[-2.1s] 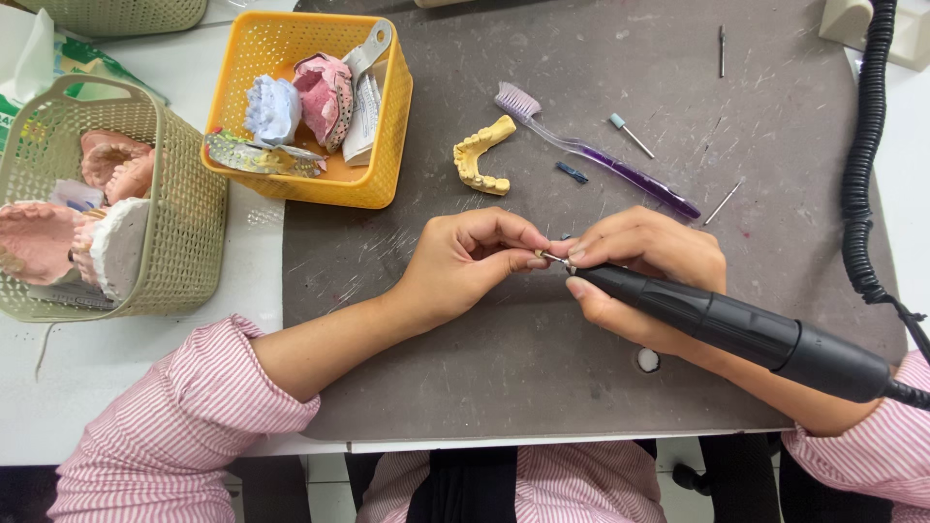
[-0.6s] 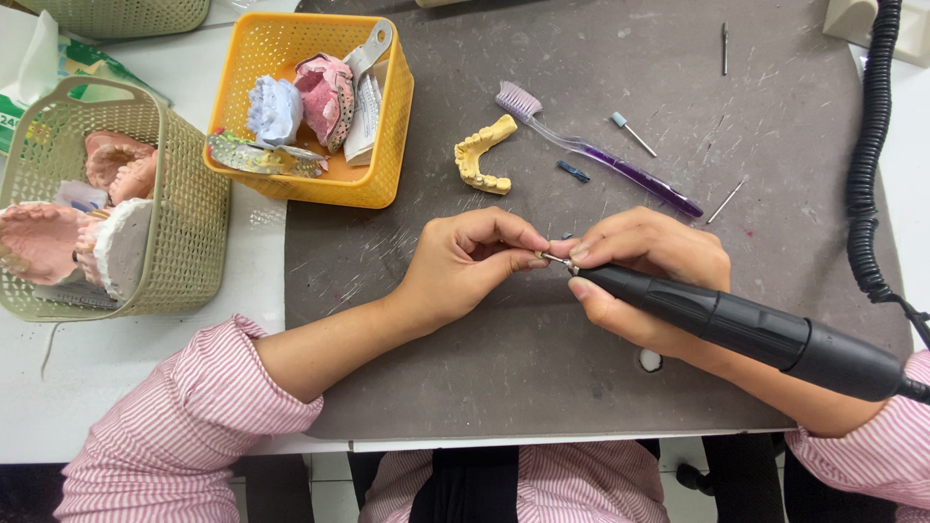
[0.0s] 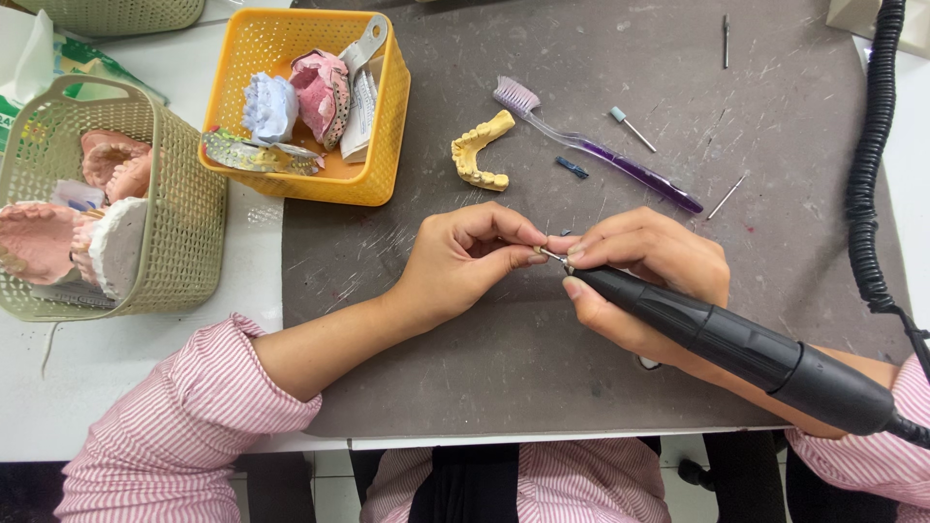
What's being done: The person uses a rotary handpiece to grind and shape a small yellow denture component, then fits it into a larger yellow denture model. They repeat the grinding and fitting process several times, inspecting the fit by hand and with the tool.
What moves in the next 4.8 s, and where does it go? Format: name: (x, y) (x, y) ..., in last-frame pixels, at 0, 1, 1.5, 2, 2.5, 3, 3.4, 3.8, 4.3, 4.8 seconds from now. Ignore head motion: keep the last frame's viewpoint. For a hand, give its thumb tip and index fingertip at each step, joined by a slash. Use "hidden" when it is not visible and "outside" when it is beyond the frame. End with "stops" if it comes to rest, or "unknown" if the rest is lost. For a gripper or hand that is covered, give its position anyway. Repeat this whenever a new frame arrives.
black rotary handpiece: (731, 346) (726, 342) (766, 290) (771, 271) (795, 276) (812, 275) (805, 277) (807, 280) (806, 281) (800, 288)
small yellow tooth crown: (538, 250) (537, 247) (494, 192) hidden hidden hidden hidden hidden hidden hidden
yellow dental arch model: (471, 150) (471, 150) (471, 150) (471, 150) (471, 150) (471, 150) (471, 150) (471, 150) (471, 150) (492, 144)
left hand: (529, 255)/(535, 243) (528, 254)/(532, 242) (485, 200)/(498, 180) (464, 267)/(472, 246) (464, 288)/(468, 278) (472, 186)/(484, 176) (483, 183)/(483, 176) (490, 180)/(491, 174) (472, 190)/(494, 162) (493, 199)/(497, 174)
right hand: (571, 278)/(580, 257) (571, 277)/(579, 250) (606, 236)/(611, 213) (621, 226)/(631, 204) (624, 230)/(630, 206) (635, 232)/(633, 211) (633, 234)/(633, 212) (630, 238)/(632, 217) (627, 234)/(634, 211) (622, 235)/(632, 215)

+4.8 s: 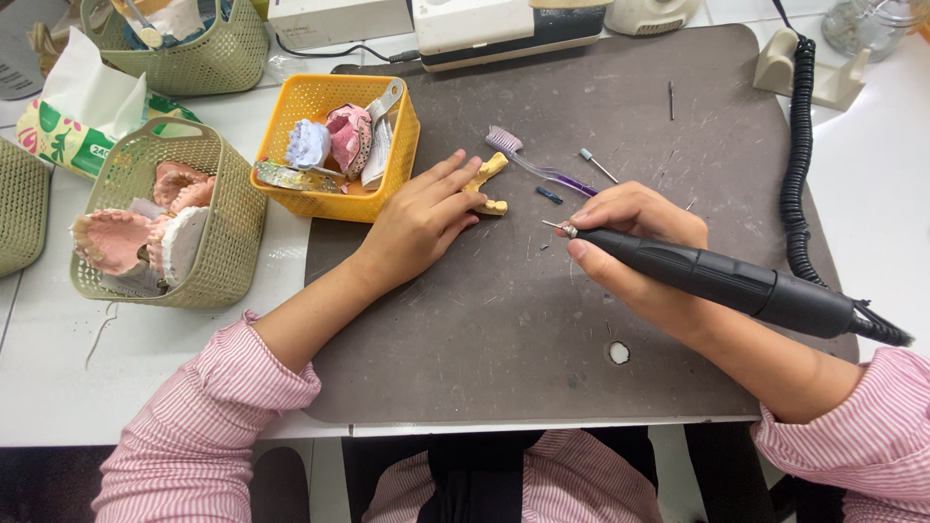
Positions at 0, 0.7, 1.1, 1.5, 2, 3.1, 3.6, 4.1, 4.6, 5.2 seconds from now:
black rotary handpiece: (715, 278) (715, 274) (714, 273) (720, 281) (706, 268) (687, 258) (680, 258) (675, 264) (671, 254) (696, 239)
small yellow tooth crown: hidden hidden hidden hidden (503, 242) (489, 227) (484, 230) (480, 233) (477, 236) (444, 262)
yellow dental arch model: (481, 182) (498, 229) (510, 266) (519, 285) (507, 247) (493, 231) (483, 219) (486, 219) (497, 218) (496, 264)
left hand: (476, 220)/(478, 199) (491, 249)/(496, 223) (511, 295)/(510, 255) (506, 322)/(508, 285) (484, 266)/(487, 231) (478, 254)/(471, 222) (472, 253)/(473, 231) (452, 256)/(469, 218) (491, 256)/(472, 183) (431, 300)/(493, 223)
right hand: (575, 242)/(581, 224) (578, 239)/(581, 219) (579, 239)/(582, 220) (589, 239)/(595, 219) (582, 238)/(581, 219) (577, 243)/(575, 223) (578, 244)/(580, 225) (571, 249)/(573, 228) (576, 239)/(578, 220) (600, 210)/(603, 197)

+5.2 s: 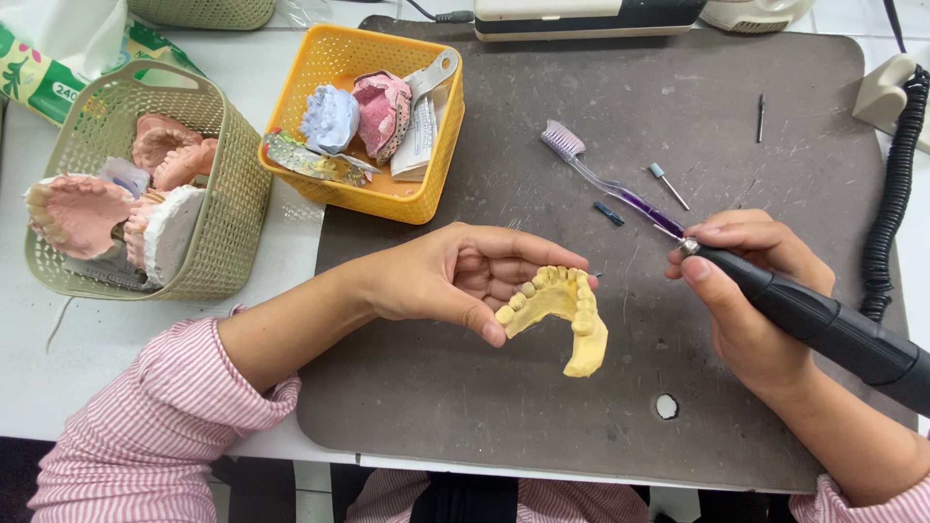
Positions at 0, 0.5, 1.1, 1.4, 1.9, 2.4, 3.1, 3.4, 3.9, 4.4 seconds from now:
black rotary handpiece: (821, 324) (824, 322) (835, 323) (837, 324) (833, 335) (822, 335) (818, 343) (809, 354) (813, 362) (795, 390)
small yellow tooth crown: (517, 302) (519, 312) hidden hidden hidden hidden hidden hidden (570, 276) (580, 300)
yellow dental arch model: (564, 302) (564, 316) (547, 227) (532, 210) (529, 208) (546, 220) (538, 222) (545, 227) (562, 226) (562, 226)
left hand: (500, 350)/(579, 262) (502, 356)/(583, 280) (508, 260)/(537, 233) (513, 252)/(518, 230) (512, 250)/(513, 231) (535, 268)/(538, 250) (526, 270)/(528, 251) (538, 271)/(538, 249) (557, 275)/(576, 275) (569, 294)/(582, 305)
right hand: (697, 262)/(705, 247) (695, 259)/(706, 244) (695, 256)/(706, 240) (694, 260)/(705, 241) (683, 263)/(693, 239) (675, 268)/(686, 244) (667, 276)/(679, 254) (651, 295)/(661, 273) (654, 313)/(659, 288) (627, 337)/(637, 319)

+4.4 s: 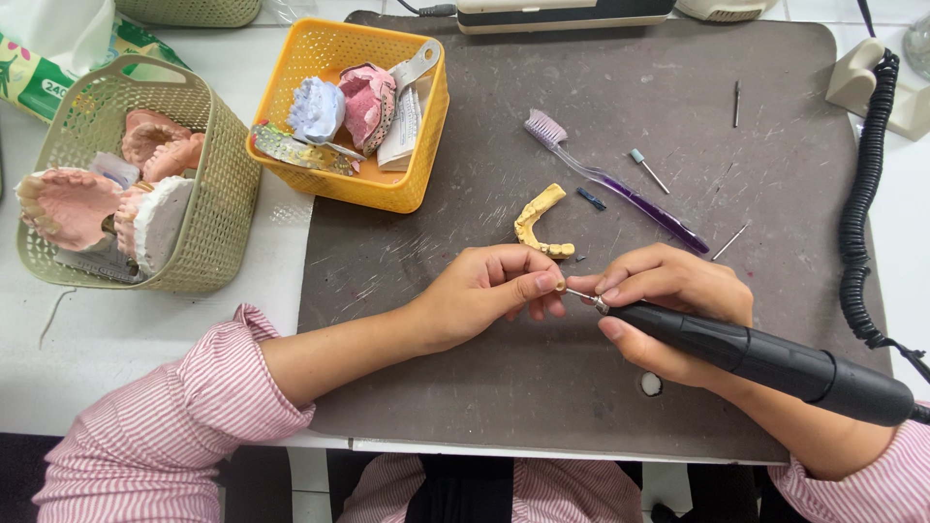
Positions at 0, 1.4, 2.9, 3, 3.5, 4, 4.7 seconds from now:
black rotary handpiece: (759, 357) outside (837, 283) (841, 288) (769, 305) (768, 300) (765, 279)
small yellow tooth crown: (559, 285) (567, 272) hidden hidden hidden (556, 215) (567, 220)
bur with pale blue-green tip: (650, 170) (536, 236) hidden hidden hidden hidden hidden
left hand: (549, 280)/(563, 291) (467, 259)/(488, 235) (518, 287)/(528, 279) (528, 282)/(537, 272) (537, 275)/(559, 266) (546, 220)/(569, 214) (551, 226)/(576, 213)
right hand: (605, 318)/(612, 299) (833, 126)/(848, 118) (715, 193)/(734, 172) (717, 195)/(734, 175) (640, 245)/(646, 218) (627, 253)/(637, 228) (624, 242)/(629, 222)

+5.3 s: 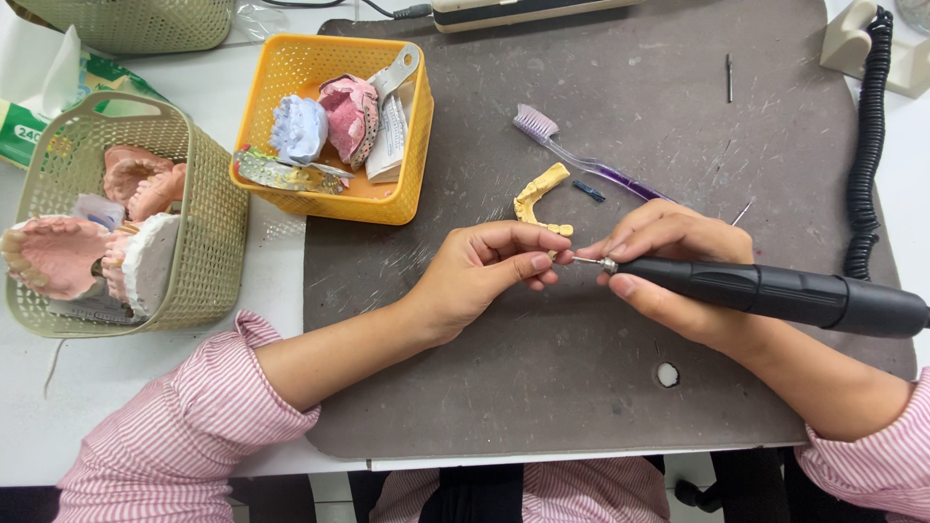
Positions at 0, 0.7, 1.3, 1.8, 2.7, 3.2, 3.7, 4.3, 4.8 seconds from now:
black rotary handpiece: (770, 292) (754, 311) (763, 295) (841, 34) (828, 36) (823, 37) (826, 52) (760, 145) (760, 145)
small yellow tooth crown: (554, 256) (553, 261) (550, 250) hidden hidden hidden hidden hidden (427, 332)
left hand: (541, 258)/(564, 242) (542, 260)/(564, 249) (539, 253)/(562, 238) (539, 282)/(556, 272) (434, 425)/(448, 410) (449, 390)/(459, 373) (454, 393)/(467, 378) (404, 341)/(411, 323) (403, 400)/(382, 345)
right hand: (618, 278)/(619, 259) (598, 282)/(601, 260) (624, 265)/(622, 248) (722, 13)/(718, 12) outside outside outside/(758, 4) (681, 288)/(649, 237) (555, 454)/(554, 393)

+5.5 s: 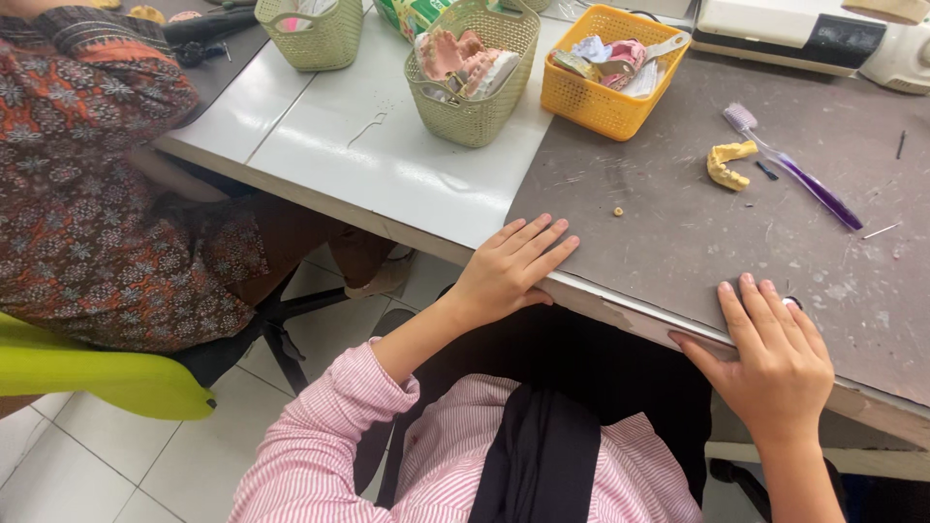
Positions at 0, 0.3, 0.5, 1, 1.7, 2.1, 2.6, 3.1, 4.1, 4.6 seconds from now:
small yellow tooth crown: (618, 212) (618, 212) (618, 212) (618, 212) hidden hidden hidden hidden (699, 140) (700, 143)
left hand: (546, 303)/(573, 238) (562, 300)/(572, 246) (563, 300)/(571, 246) (564, 300)/(584, 271) (625, 205)/(635, 196) (695, 162)/(706, 152) (710, 172)/(722, 162) (712, 134)/(729, 127) (702, 127)/(721, 120) (701, 130)/(720, 121)
right hand: (680, 329)/(729, 291) (681, 327)/(730, 290) (685, 328)/(732, 294) (704, 333)/(732, 306) outside outside outside outside outside outside

